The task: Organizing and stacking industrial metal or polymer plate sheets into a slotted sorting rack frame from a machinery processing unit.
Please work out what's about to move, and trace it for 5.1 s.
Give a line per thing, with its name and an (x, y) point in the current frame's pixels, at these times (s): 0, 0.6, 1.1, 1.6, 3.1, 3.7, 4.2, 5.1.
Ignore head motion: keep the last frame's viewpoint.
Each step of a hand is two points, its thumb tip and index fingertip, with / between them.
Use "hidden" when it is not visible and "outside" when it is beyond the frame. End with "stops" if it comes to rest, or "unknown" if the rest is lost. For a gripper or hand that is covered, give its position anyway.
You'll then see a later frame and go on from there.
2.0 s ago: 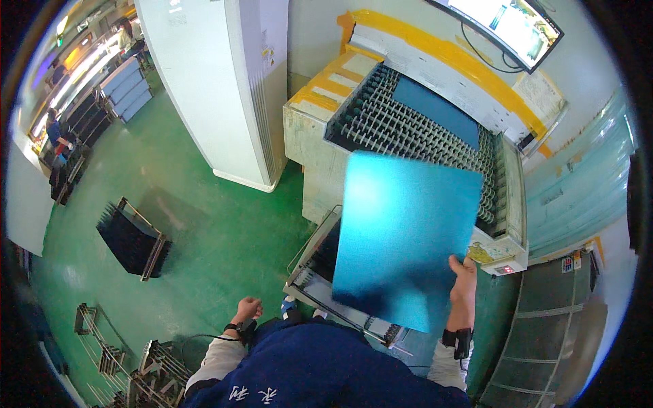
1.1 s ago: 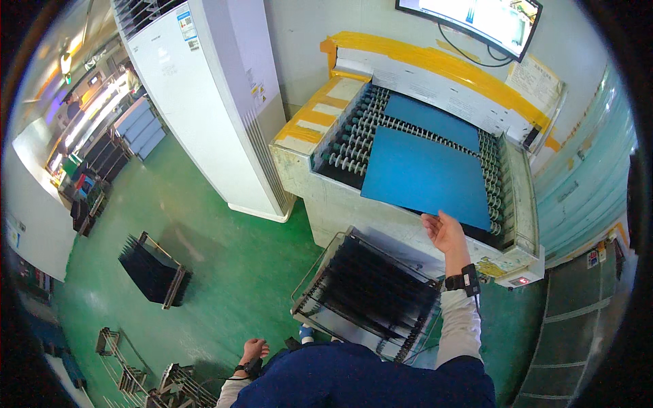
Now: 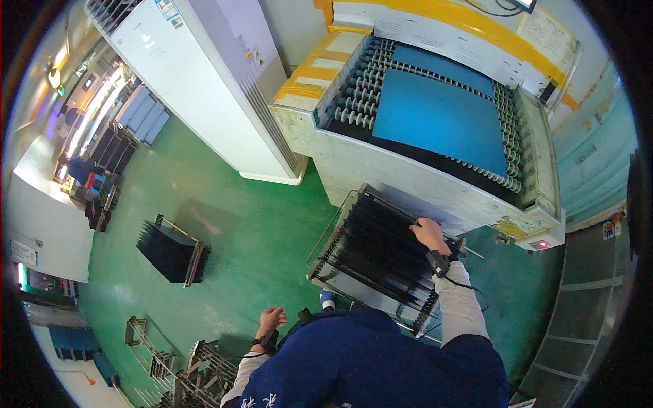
blue plate sheet: (404, 220) (406, 226) (471, 165) (448, 204) (442, 182) (442, 177) (444, 173) (445, 166)
left hand: (280, 309)/(281, 310) (281, 311)/(282, 313) (285, 302)/(285, 303) (286, 288)/(286, 290) (282, 293)/(282, 294) stops
right hand: (411, 228)/(418, 229) (421, 224)/(425, 221) (512, 208)/(513, 203) (462, 249)/(461, 246) (442, 227)/(437, 231) (441, 222)/(438, 226) (443, 216)/(440, 221) (445, 207)/(441, 212)

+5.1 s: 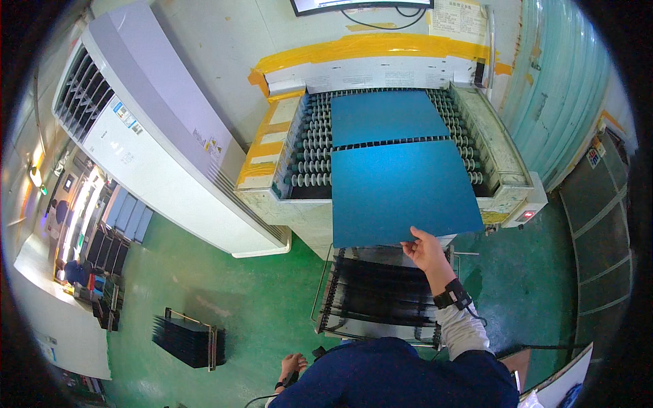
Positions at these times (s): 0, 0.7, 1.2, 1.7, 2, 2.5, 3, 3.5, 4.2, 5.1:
blue plate sheet: (402, 192) (403, 185) (406, 181) (404, 178) (403, 177) (403, 173) (402, 170) (402, 166) (384, 153) (384, 153)
left hand: (299, 354)/(300, 355) (298, 355)/(299, 356) (297, 355)/(298, 356) (298, 357)/(298, 357) (298, 356)/(298, 356) (299, 356)/(297, 358) (300, 357)/(299, 359) (299, 360)/(300, 361) (297, 362)/(298, 361) (296, 319)/(295, 320)
right hand: (415, 228)/(414, 233) (414, 218)/(413, 222) (411, 213)/(410, 215) (409, 208)/(409, 211) (409, 206)/(408, 210) (409, 203)/(407, 207) (405, 204)/(401, 209) (404, 201)/(396, 206) (391, 242)/(390, 248) (400, 265)/(405, 261)

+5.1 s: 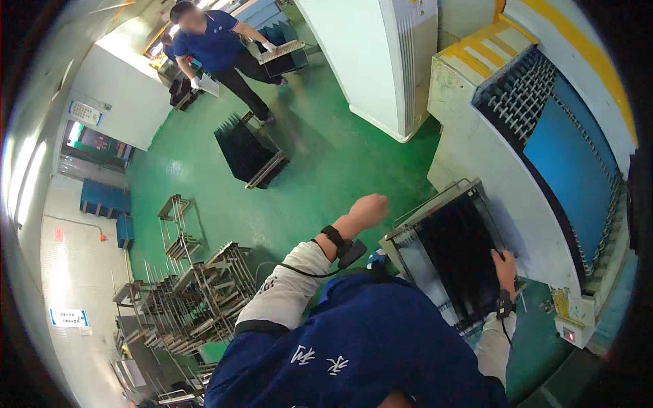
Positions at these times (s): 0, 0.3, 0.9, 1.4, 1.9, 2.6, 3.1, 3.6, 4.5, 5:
blue plate sheet: (486, 245) (486, 245) (486, 245) (486, 245) (486, 245) (488, 239) (480, 244) (574, 222) (548, 224) (550, 218)
left hand: (384, 209)/(381, 208) (402, 218)/(397, 213) (389, 157)/(394, 162) (383, 155)/(389, 158) (379, 163)/(383, 165) (344, 223)/(343, 228) (341, 236)/(341, 238) (354, 231)/(351, 233) (356, 232)/(355, 234) (347, 235)/(347, 237)
right hand: (494, 253)/(498, 254) (495, 247)/(501, 252) (494, 248)/(499, 253) (494, 247)/(500, 251) (495, 248)/(501, 252) (497, 252)/(503, 254) (515, 258)/(523, 258) (577, 284)/(577, 277) (536, 269)/(531, 265) (529, 258)/(524, 260)

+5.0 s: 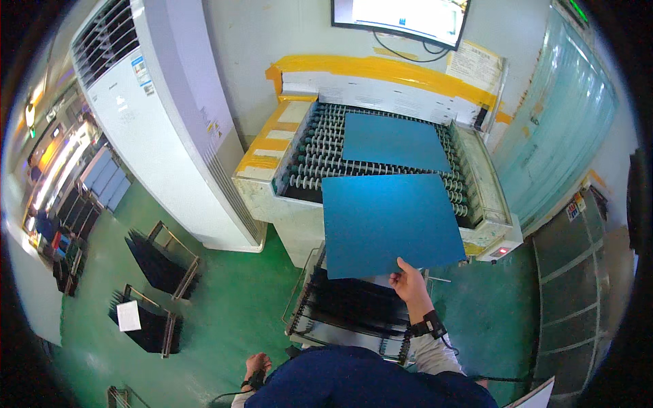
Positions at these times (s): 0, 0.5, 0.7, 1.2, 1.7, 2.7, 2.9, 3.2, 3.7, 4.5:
blue plate sheet: (390, 223) (387, 202) (384, 190) (388, 198) (391, 195) (393, 192) (394, 190) (391, 189) (377, 179) (377, 179)
left hand: (264, 354)/(264, 355) (261, 355)/(258, 359) (259, 356)/(258, 359) (261, 357)/(260, 359) (262, 357)/(261, 358) (264, 361)/(262, 363) (263, 361)/(261, 363) (264, 364)/(263, 366) (263, 363)/(264, 364) (269, 382)/(271, 384)
right hand: (402, 259)/(401, 264) (388, 233)/(388, 239) (381, 218)/(380, 224) (383, 230)/(381, 234) (387, 227)/(384, 231) (386, 224)/(386, 228) (386, 222)/(386, 226) (384, 221)/(382, 225) (368, 287)/(375, 287) (377, 285)/(379, 278)

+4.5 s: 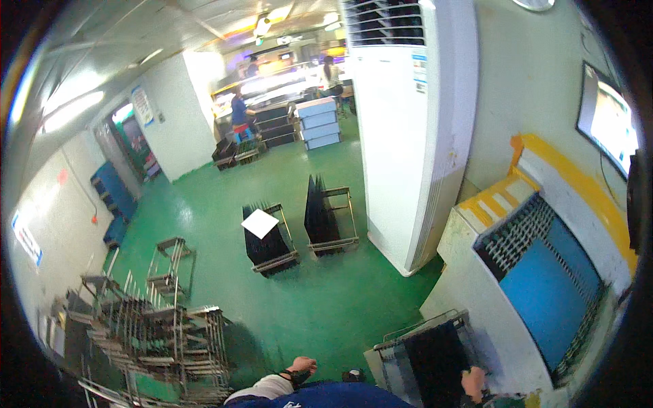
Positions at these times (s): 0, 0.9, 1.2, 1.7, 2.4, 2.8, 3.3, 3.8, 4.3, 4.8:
right hand: (464, 373)/(470, 370) (465, 366)/(473, 365) (465, 362)/(473, 361) (471, 362)/(480, 364) (470, 360)/(480, 365) (468, 357)/(479, 360) stops

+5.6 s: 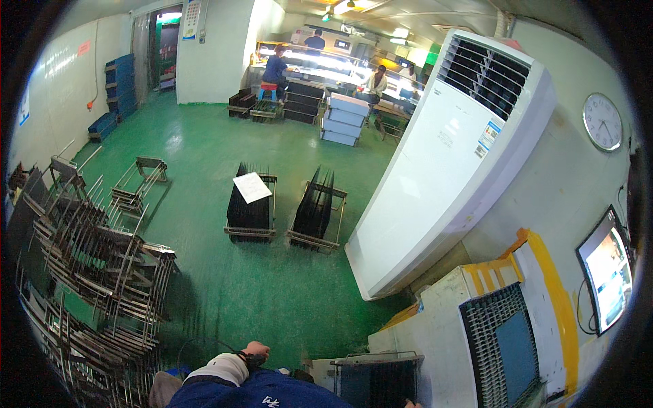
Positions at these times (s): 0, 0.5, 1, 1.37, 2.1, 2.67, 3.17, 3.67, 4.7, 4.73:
blue plate sheet: hidden hidden hidden (401, 387) (392, 391) (466, 388) (490, 369) stops
left hand: (267, 350)/(264, 353) (262, 352)/(258, 355) (264, 359)/(261, 359) (260, 357)/(257, 357) (269, 356)/(267, 359) (266, 369)/(270, 368) (261, 367)/(265, 366) (266, 357)/(269, 356) stops
right hand: (410, 398)/(414, 404) (410, 399)/(416, 404) (409, 400)/(413, 404) (404, 400)/(409, 401) (407, 400)/(413, 401) (477, 407)/outside (478, 402)/(475, 402) (467, 395)/(461, 395) (472, 395)/(465, 393) (472, 395)/(466, 393)

